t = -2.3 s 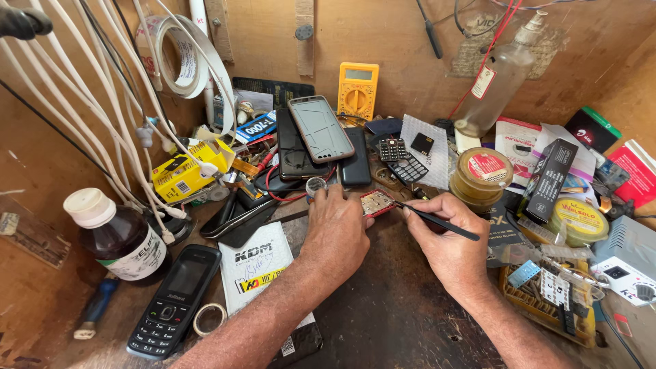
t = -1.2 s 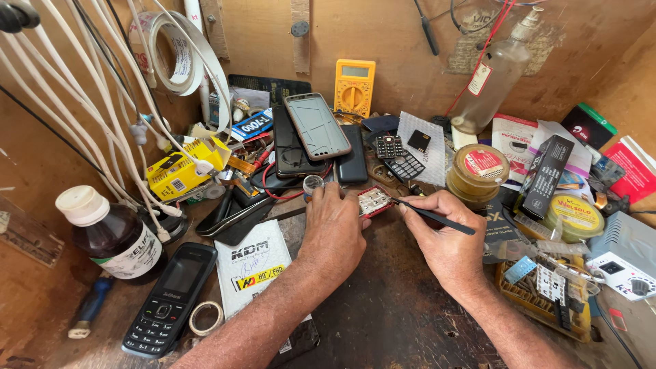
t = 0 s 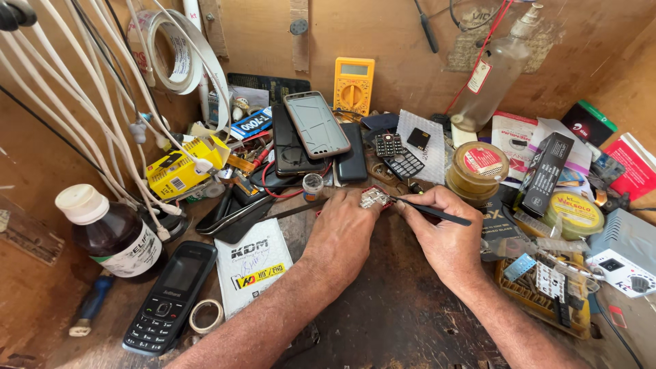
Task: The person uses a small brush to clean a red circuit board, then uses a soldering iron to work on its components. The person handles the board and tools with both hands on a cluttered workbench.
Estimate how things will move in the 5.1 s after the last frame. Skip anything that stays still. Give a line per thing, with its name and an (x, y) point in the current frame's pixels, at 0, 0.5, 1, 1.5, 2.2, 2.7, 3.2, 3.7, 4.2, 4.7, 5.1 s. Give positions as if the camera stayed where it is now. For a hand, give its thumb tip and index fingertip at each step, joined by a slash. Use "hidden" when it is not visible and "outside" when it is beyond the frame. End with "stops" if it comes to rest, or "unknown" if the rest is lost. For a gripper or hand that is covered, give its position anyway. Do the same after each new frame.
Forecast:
left hand: (354, 231)/(374, 208) (354, 232)/(375, 202) (360, 232)/(377, 200) (358, 230)/(379, 197) (362, 219)/(362, 182) (365, 214)/(359, 177) (364, 215)/(362, 178) (372, 217)/(369, 211) (359, 217)/(365, 211) (363, 212)/(364, 205) (381, 201)/(370, 196)

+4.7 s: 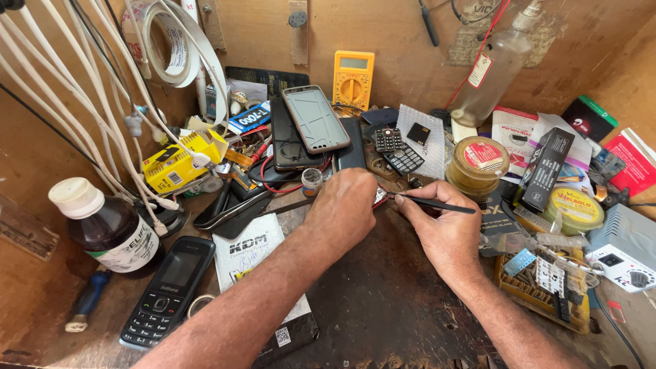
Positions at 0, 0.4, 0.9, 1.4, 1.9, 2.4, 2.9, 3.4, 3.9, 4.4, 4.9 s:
black tweezers: (433, 203) (430, 196) (430, 195) (432, 193) (432, 196) (439, 191) (440, 203) hidden hidden hidden hidden
left hand: (361, 207)/(362, 200) (379, 196)/(368, 191) (377, 194)/(368, 188) (373, 193)/(369, 185) (378, 196)/(370, 189) (378, 194)/(369, 187) (374, 196)/(367, 188) (372, 196)/(366, 189) (370, 195)/(367, 189) (368, 198)/(366, 188) (367, 199)/(366, 189)
right hand: (400, 200)/(407, 201) (401, 196)/(407, 195) (400, 194)/(406, 195) (402, 194)/(408, 194) (403, 193)/(409, 194) (409, 189)/(416, 190) (443, 218)/(463, 218) (430, 203)/(428, 199) (390, 189)/(392, 199) (390, 188)/(390, 198) (392, 188)/(387, 200)

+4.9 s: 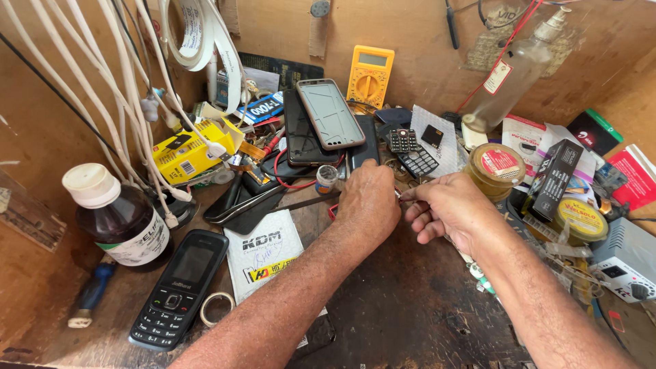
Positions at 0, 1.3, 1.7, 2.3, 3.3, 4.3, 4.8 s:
red circuit board: (398, 198) (387, 198) (382, 192) stops
left hand: (385, 201)/(385, 190) (378, 228)/(373, 197) (375, 225)/(374, 207) (381, 237)/(373, 213) (379, 233)/(376, 211) (380, 236)/(374, 207) (379, 233)/(374, 205)
right hand: (411, 191)/(405, 203) (397, 188)/(399, 196) (399, 190)/(405, 194) (395, 192)/(403, 193) (406, 189)/(405, 193) (389, 189)/(396, 198) (391, 193)/(401, 195)

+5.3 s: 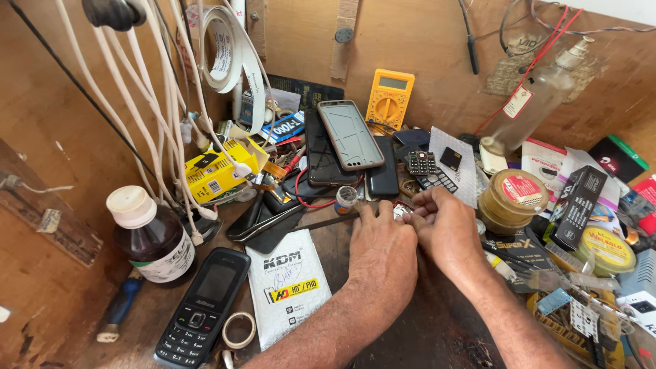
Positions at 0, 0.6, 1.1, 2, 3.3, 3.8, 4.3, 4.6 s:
red circuit board: (401, 212) (399, 213) (400, 213) (417, 225) (413, 224) stops
black tweezers: hidden hidden hidden (472, 236) (479, 219) stops
left hand: (398, 260)/(393, 233) (399, 259)/(393, 235) (399, 260)/(392, 230) (410, 248)/(405, 228) (409, 239)/(403, 212) (408, 239)/(401, 208) (409, 239)/(404, 207) (411, 240)/(409, 208)
right hand: (408, 216)/(415, 205) (408, 213)/(415, 214) (412, 214)/(415, 213) (482, 249)/(489, 237) (468, 217)/(478, 216) stops

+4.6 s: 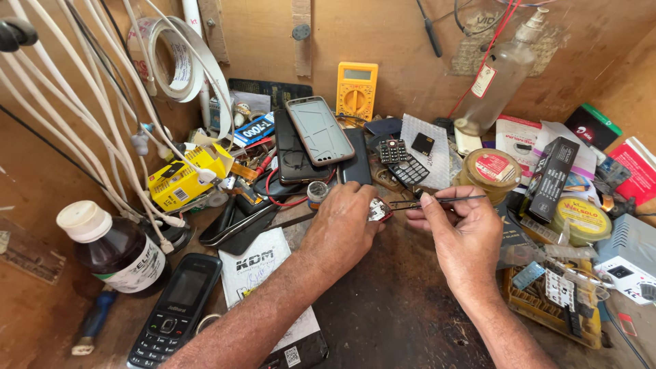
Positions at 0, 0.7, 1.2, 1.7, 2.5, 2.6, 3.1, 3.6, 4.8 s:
black tweezers: (439, 201) (437, 202) (437, 205) (443, 208) (423, 220) (422, 220) (422, 221) (421, 221) (431, 220)
left hand: (379, 227)/(374, 196) (374, 236)/(384, 204) (374, 239)/(384, 164) (371, 239)/(386, 221) (361, 242)/(385, 215) (362, 241)/(386, 215) (364, 240)/(387, 214) (362, 241)/(386, 216) (377, 228)/(392, 208)
right hand: (427, 198)/(438, 195) (429, 200)/(437, 196) (426, 203)/(435, 200) (428, 207)/(436, 203) (405, 219)/(407, 208) (406, 220)/(407, 208) (405, 220)/(405, 209) (404, 220)/(406, 208) (412, 218)/(413, 202)

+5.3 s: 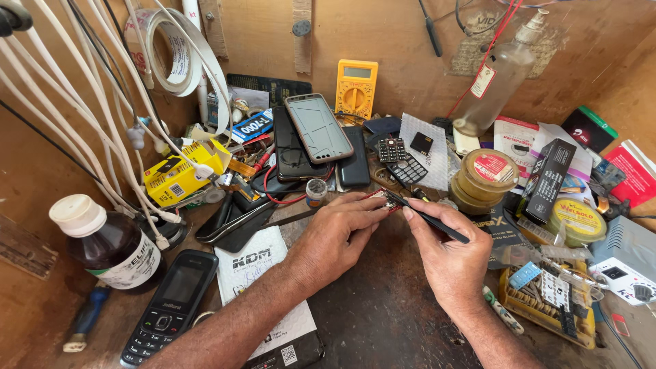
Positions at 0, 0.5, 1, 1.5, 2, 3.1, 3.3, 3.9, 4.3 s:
red circuit board: (381, 201) (379, 204) (382, 202) (383, 203) (383, 204) (377, 212) stops
black tweezers: (429, 218) (428, 219) (433, 214) (436, 213) (436, 213) (450, 208) (483, 182) (447, 203) (442, 199)
left hand: (374, 227)/(389, 207) (369, 235)/(386, 217) (372, 230)/(388, 213) (372, 231)/(387, 215) (372, 232)/(386, 218) (368, 239)/(384, 227) stops
right hand: (409, 216)/(411, 200) (408, 217)/(411, 201) (414, 213)/(415, 199) (416, 210)/(416, 199) (417, 210)/(416, 199) (424, 204)/(432, 190) (467, 183)/(481, 177) (452, 218)/(462, 215) (442, 211)/(458, 200)

